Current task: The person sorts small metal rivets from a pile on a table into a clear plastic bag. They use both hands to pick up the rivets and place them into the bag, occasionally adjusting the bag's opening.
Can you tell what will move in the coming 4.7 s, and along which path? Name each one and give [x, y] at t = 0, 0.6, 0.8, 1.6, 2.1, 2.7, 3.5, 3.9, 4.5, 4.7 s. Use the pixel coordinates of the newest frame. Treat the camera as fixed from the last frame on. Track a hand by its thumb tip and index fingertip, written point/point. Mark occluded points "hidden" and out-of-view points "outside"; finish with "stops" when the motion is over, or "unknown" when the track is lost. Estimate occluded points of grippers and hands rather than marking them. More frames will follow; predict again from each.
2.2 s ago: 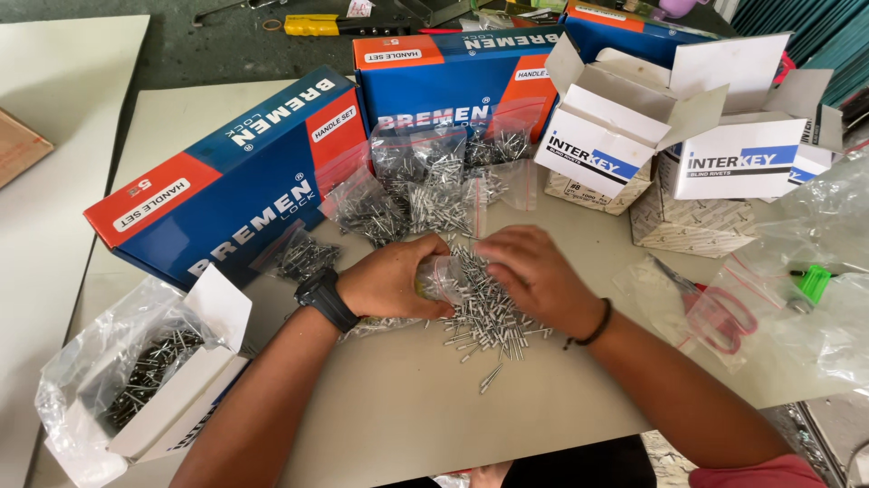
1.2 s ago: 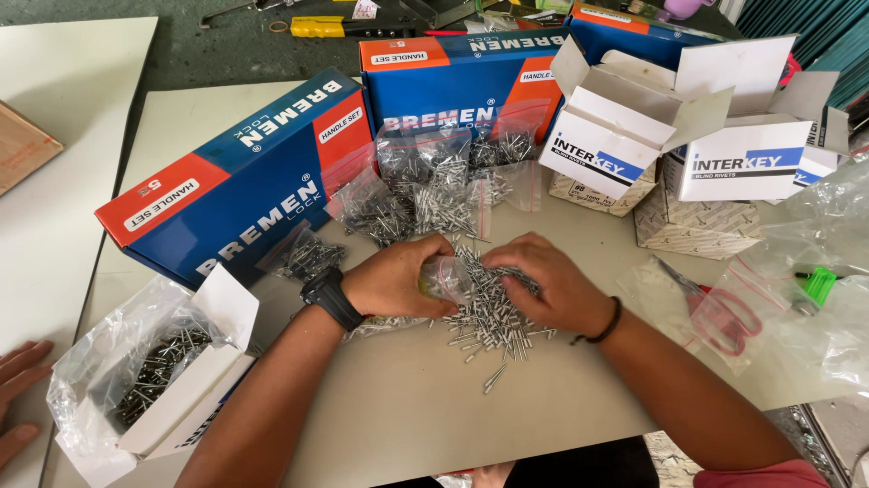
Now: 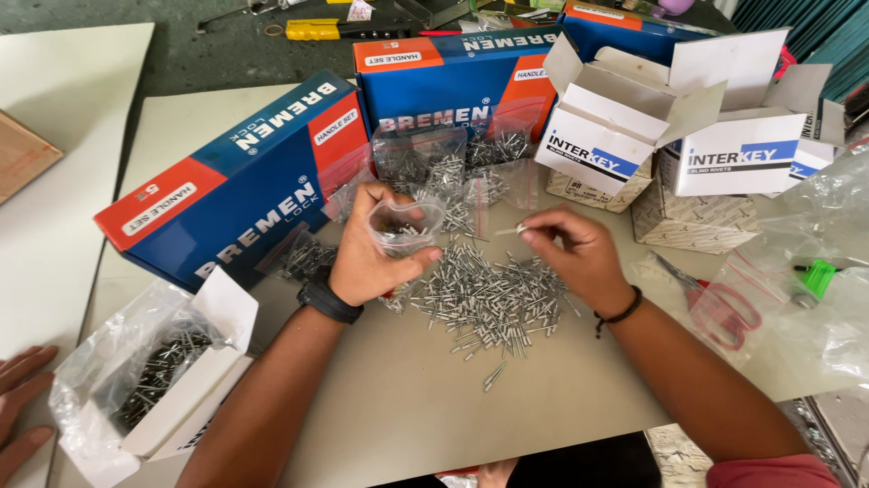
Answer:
pinch of silver rivets: [509, 230] [430, 196] hidden hidden hidden hidden hidden hidden hidden hidden
left hand: [438, 253]/[394, 203] [443, 255]/[382, 163] [441, 262]/[372, 156] [415, 216]/[403, 192] [420, 212]/[412, 205] [422, 216]/[416, 209] stops
right hand: [524, 238]/[524, 225] [442, 200]/[431, 179] [422, 260]/[441, 222] [451, 201]/[440, 198] [448, 197]/[440, 189] [449, 202]/[441, 195] [438, 210]/[435, 196] [445, 204]/[438, 186] stops

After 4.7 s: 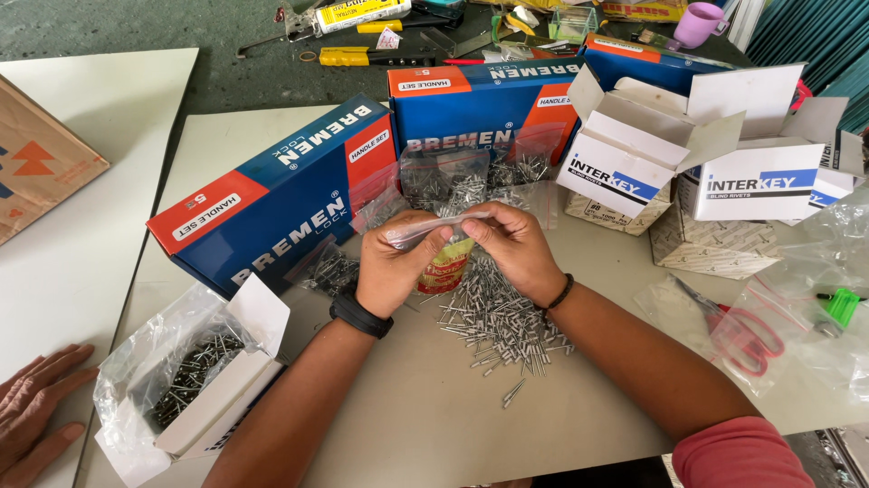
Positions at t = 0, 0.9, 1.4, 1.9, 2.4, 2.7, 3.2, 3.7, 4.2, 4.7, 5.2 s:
left hand: [453, 232]/[448, 227] [454, 234]/[450, 232] [454, 236]/[450, 235] [444, 230]/[439, 228] [432, 222]/[426, 220] [428, 221]/[421, 218] [435, 227]/[428, 218] [443, 229]/[435, 225] [452, 240]/[441, 237] [453, 235]/[447, 235] [455, 240]/[449, 230]
right hand: [467, 221]/[462, 212] [464, 226]/[460, 218] [461, 227]/[457, 219] [471, 220]/[469, 214] [481, 208]/[479, 201] [480, 206]/[477, 199] [465, 218]/[461, 207] [462, 221]/[457, 212] [460, 227]/[458, 217] stops

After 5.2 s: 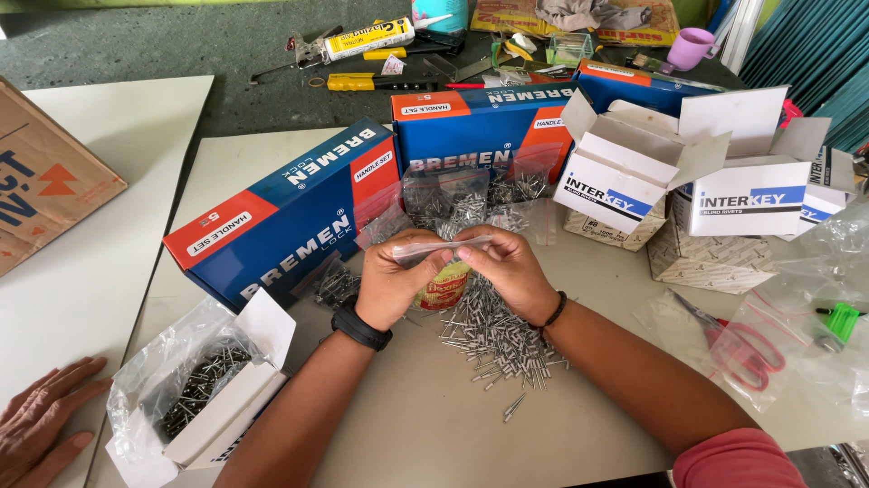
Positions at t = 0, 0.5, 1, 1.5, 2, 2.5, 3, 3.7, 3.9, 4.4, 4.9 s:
zip bag of rivets with yellow and red label: [443, 275] [443, 275] [443, 276] [439, 267] [447, 268] [447, 262] [861, 211] [820, 235] stops
small clear zip bag with red strip: [755, 348] [755, 348] [755, 348] [755, 348] [755, 348] [755, 348] [755, 348] [755, 348] [755, 348] [755, 348] [731, 276]
left hand: [454, 257]/[449, 246] [451, 252]/[448, 247] [447, 252]/[444, 248] [424, 236]/[427, 234] [423, 233]/[442, 224] [403, 236]/[422, 220] [489, 323]/[484, 264] [489, 303]/[490, 266] [485, 302]/[488, 264] [485, 303]/[484, 272] [475, 294]/[478, 246]
right hand: [461, 249]/[456, 236] [461, 246]/[456, 238] [460, 245]/[453, 239] [488, 231]/[468, 227] [437, 271]/[435, 231] [441, 289]/[437, 244] [831, 209]/[824, 206] [849, 214]/[853, 203] outside [821, 330]/[823, 308] [800, 297]/[821, 297]

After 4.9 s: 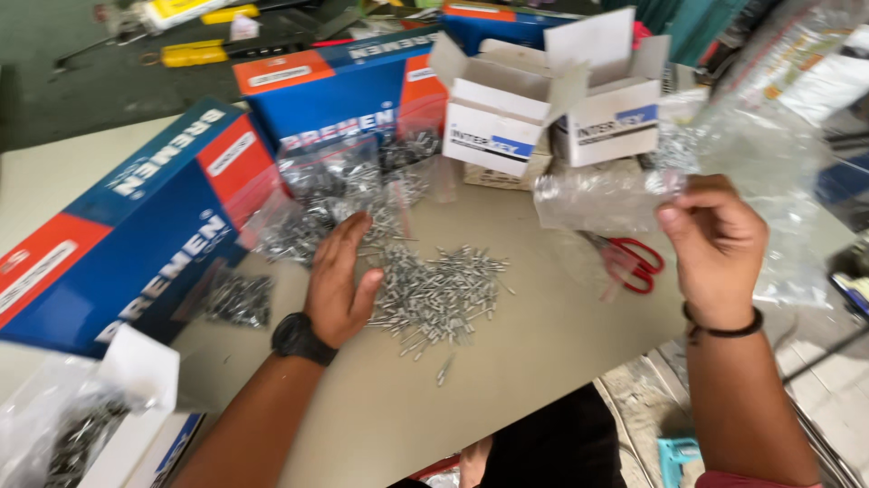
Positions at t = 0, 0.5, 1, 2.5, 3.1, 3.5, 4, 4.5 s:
small clear zip bag with red strip: [607, 201] [347, 210] [349, 251] [300, 233] [303, 232] [299, 232] [287, 232] [279, 229]
left hand: [378, 270]/[371, 219] [387, 257]/[267, 217] [364, 257]/[333, 215] [321, 236]/[308, 217] [323, 239]/[313, 217] [319, 234]/[307, 214] [307, 230]/[290, 210] [292, 222]/[281, 209]
right hand: [661, 208]/[677, 205] [383, 191]/[394, 190] [350, 270]/[344, 253] [414, 241]/[410, 246] [386, 242]/[358, 243] [369, 271]/[349, 248] [341, 332]/[328, 300] [341, 371]/[314, 342]

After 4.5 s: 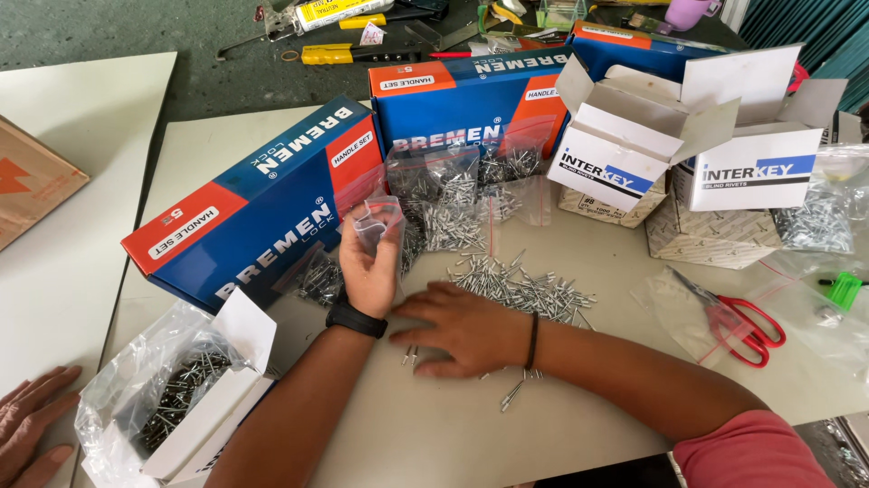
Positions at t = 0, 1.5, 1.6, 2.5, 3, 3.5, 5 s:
small clear zip bag with red strip: [380, 226] [458, 269] [459, 268] [454, 261] [449, 263] [422, 243] [442, 253]
pinch of silver rivets: hidden hidden hidden [469, 239] [455, 252] hidden hidden
left hand: [394, 222]/[386, 208] [463, 290]/[468, 249] [467, 291]/[471, 251] [467, 285]/[464, 247] [465, 282]/[460, 246] [436, 248]/[434, 225] [457, 271]/[453, 235]
right hand: [413, 374]/[391, 340] [508, 271]/[507, 276] [512, 266]/[510, 272] [487, 242]/[478, 238] [469, 253]/[457, 243] [464, 263]/[457, 251] [484, 236]/[472, 234]

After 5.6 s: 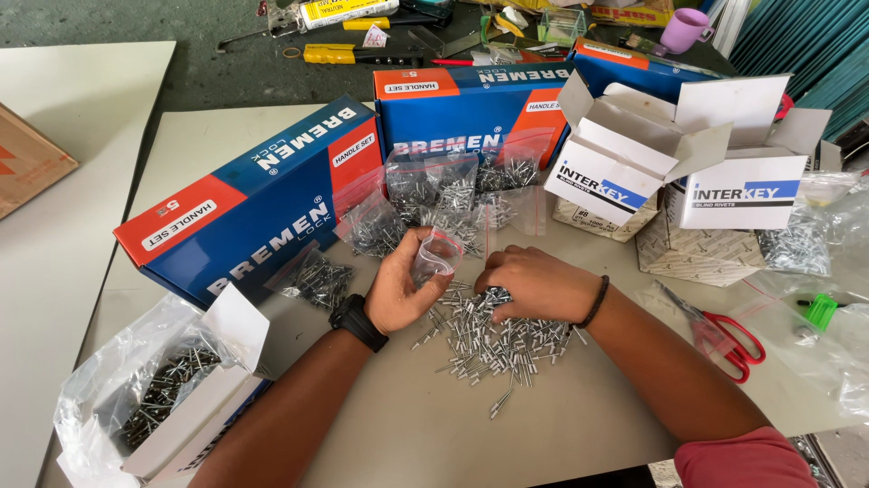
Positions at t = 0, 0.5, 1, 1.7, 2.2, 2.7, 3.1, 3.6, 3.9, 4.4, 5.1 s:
small clear zip bag with red strip: [436, 256] [438, 257] [439, 257] [441, 263] [440, 263] [454, 275] [458, 282] [459, 285] stops
pinch of silver rivets: hidden hidden [498, 292] [463, 234] hidden hidden hidden hidden hidden hidden hidden
left hand: [451, 273]/[448, 239] [453, 277]/[449, 240] [453, 279]/[448, 240] [455, 281]/[451, 241] [453, 282]/[451, 243] [462, 299]/[463, 255] [467, 306]/[465, 259] [471, 313]/[469, 261] [470, 311]/[468, 261] [475, 313]/[477, 273] [476, 314]/[474, 269]
right hand: [491, 321]/[481, 296] [491, 289]/[496, 291] [493, 310]/[494, 295] [482, 237]/[477, 226] [502, 249]/[496, 223] [516, 308]/[520, 293] [534, 290]/[528, 283] [503, 268]/[496, 252] [567, 353]/[577, 294] [544, 314]/[537, 300] [555, 276]/[550, 269]

